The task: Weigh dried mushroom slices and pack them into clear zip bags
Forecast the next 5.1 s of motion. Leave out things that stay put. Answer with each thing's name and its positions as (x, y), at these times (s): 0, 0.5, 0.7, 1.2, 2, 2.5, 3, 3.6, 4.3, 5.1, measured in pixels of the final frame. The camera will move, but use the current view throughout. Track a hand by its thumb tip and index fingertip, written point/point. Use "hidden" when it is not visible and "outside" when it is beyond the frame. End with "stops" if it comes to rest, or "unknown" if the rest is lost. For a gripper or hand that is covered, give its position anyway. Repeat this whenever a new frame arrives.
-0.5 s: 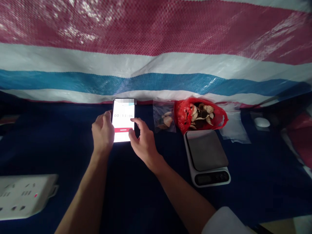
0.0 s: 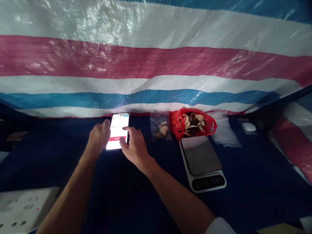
clear zip bag: (225, 131) (225, 131) (225, 131) (225, 131) (225, 131) (225, 131) (225, 131) (225, 131) (233, 132) (223, 143)
left hand: (108, 120)/(112, 132) (117, 120)/(119, 124) (135, 125)/(134, 119) (166, 138)/(164, 131) (172, 142)/(169, 132) (174, 144)/(172, 134) (177, 149)/(175, 139) (177, 149)/(174, 137) (180, 149)/(177, 142) (222, 142)/(210, 134)
right hand: (122, 138)/(121, 130) (129, 137)/(127, 128) (146, 134)/(142, 127) (210, 140)/(203, 133) (212, 143)/(209, 134) (215, 142)/(212, 134) (219, 141)/(216, 133) (222, 140)/(217, 133) (244, 136)/(234, 133) (246, 136)/(235, 135)

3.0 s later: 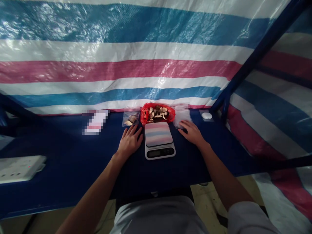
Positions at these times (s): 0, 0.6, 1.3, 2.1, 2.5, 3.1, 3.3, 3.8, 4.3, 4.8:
clear zip bag: (183, 116) (183, 116) (182, 118) (161, 121) (156, 121) (145, 126) (146, 121) (144, 125) (144, 123) (146, 123)
left hand: (142, 135)/(143, 128) (142, 136)/(143, 127) (140, 132)/(141, 129) (156, 118)/(158, 118) (146, 116)/(145, 112) (143, 113)/(144, 108) (142, 110)/(141, 107) (143, 112)/(144, 109) (146, 109)/(146, 116) (148, 110)/(147, 116)
right hand: (180, 129)/(179, 124) (181, 127)/(179, 123) (187, 119)/(184, 119) (168, 112)/(168, 114) (165, 112)/(162, 111) (148, 110)/(148, 110) (151, 107)/(151, 108) (150, 113)/(149, 112) stops

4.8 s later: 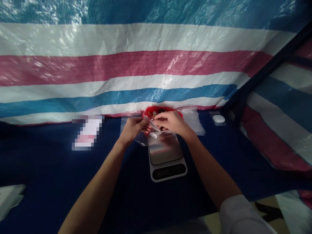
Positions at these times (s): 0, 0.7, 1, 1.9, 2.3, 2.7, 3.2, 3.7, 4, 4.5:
clear zip bag: (151, 133) (153, 131) (154, 132) (156, 130) (159, 125) (159, 127) (156, 125) (156, 126) (157, 124) (154, 125)
left hand: (152, 118)/(151, 125) (151, 121)/(147, 130) (154, 122)/(149, 131) (159, 130)/(156, 114) (165, 134)/(154, 110) (167, 135)/(154, 111) (160, 129)/(155, 113) (159, 128)/(156, 115) (161, 133)/(154, 112) (160, 128)/(154, 112)
right hand: (154, 122)/(152, 122) (156, 123)/(155, 125) (154, 126)/(155, 129) (160, 122)/(160, 125) (161, 119)/(161, 122) (157, 122)/(156, 122) (162, 115)/(160, 115) unknown

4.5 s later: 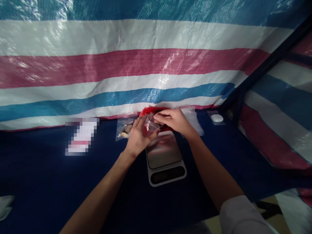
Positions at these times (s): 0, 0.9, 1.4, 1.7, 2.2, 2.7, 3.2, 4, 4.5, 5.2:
clear zip bag: (152, 127) (150, 131) (144, 129) (144, 129) (134, 128) (132, 127) (130, 127) (132, 127) (141, 128) (143, 131)
handful of dried mushroom slices: hidden hidden hidden hidden hidden hidden hidden (154, 122) (156, 115) (149, 124)
left hand: (158, 130)/(151, 114) (161, 129)/(154, 117) (155, 125)/(149, 117) (154, 125)/(148, 117) (144, 123)/(139, 113) (142, 122)/(138, 113) (139, 121)/(137, 113) (143, 121)/(139, 113) (150, 126)/(146, 115) (156, 132)/(153, 117)
right hand: (154, 118)/(152, 119) (153, 122)/(154, 126) (169, 115)/(167, 115) (168, 120)/(166, 122) (154, 128)/(154, 130) (155, 119)/(151, 119) (152, 118)/(147, 118) (152, 115)/(150, 116) (158, 112)/(156, 109) (152, 123)/(147, 123)

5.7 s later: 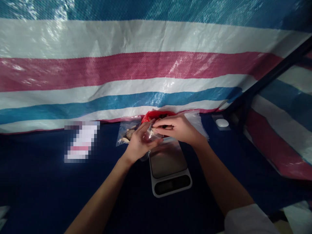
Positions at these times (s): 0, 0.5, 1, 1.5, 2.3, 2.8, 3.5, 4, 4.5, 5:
handful of dried mushroom slices: hidden hidden hidden hidden hidden hidden (162, 124) (164, 122) (155, 133) (152, 134)
left hand: (162, 139)/(158, 121) (161, 139)/(157, 121) (156, 132)/(150, 120) (155, 131)/(151, 120) (154, 131)/(150, 120) (154, 132)/(151, 121) (157, 134)/(154, 123) (157, 136)/(154, 122) (161, 141)/(159, 122) (161, 141)/(159, 122)
right hand: (156, 131)/(151, 130) (154, 134)/(150, 134) (172, 120)/(168, 118) (163, 125)/(157, 124) (160, 126)/(155, 125) (161, 123)/(158, 120) (163, 124)/(158, 121) (162, 124)/(159, 122) (157, 133)/(156, 135) (154, 135)/(149, 137)

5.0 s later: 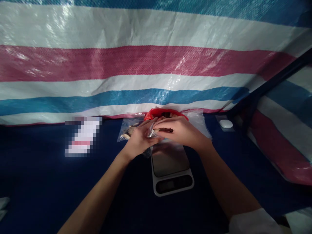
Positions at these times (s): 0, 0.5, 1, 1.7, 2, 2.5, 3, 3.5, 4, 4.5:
clear zip bag: (151, 136) (149, 135) (149, 137) (150, 135) (152, 136) (151, 137) (153, 139) (155, 139) (163, 136) (170, 145)
left hand: (164, 139)/(163, 120) (163, 136)/(162, 121) (156, 129)/(155, 116) (148, 117)/(144, 123) (153, 121)/(150, 123) (155, 126)/(155, 124) (158, 137)/(158, 124) (159, 135)/(151, 114) (160, 144)/(156, 122) (163, 156)/(163, 141)
right hand: (157, 132)/(152, 134) (157, 131)/(151, 129) (159, 128)/(155, 128) (160, 128)/(156, 127) (159, 131)/(155, 130) (161, 128)/(158, 127) (161, 130)/(159, 129) (161, 128)/(158, 128) (170, 132)/(167, 129) (188, 141)/(185, 140)

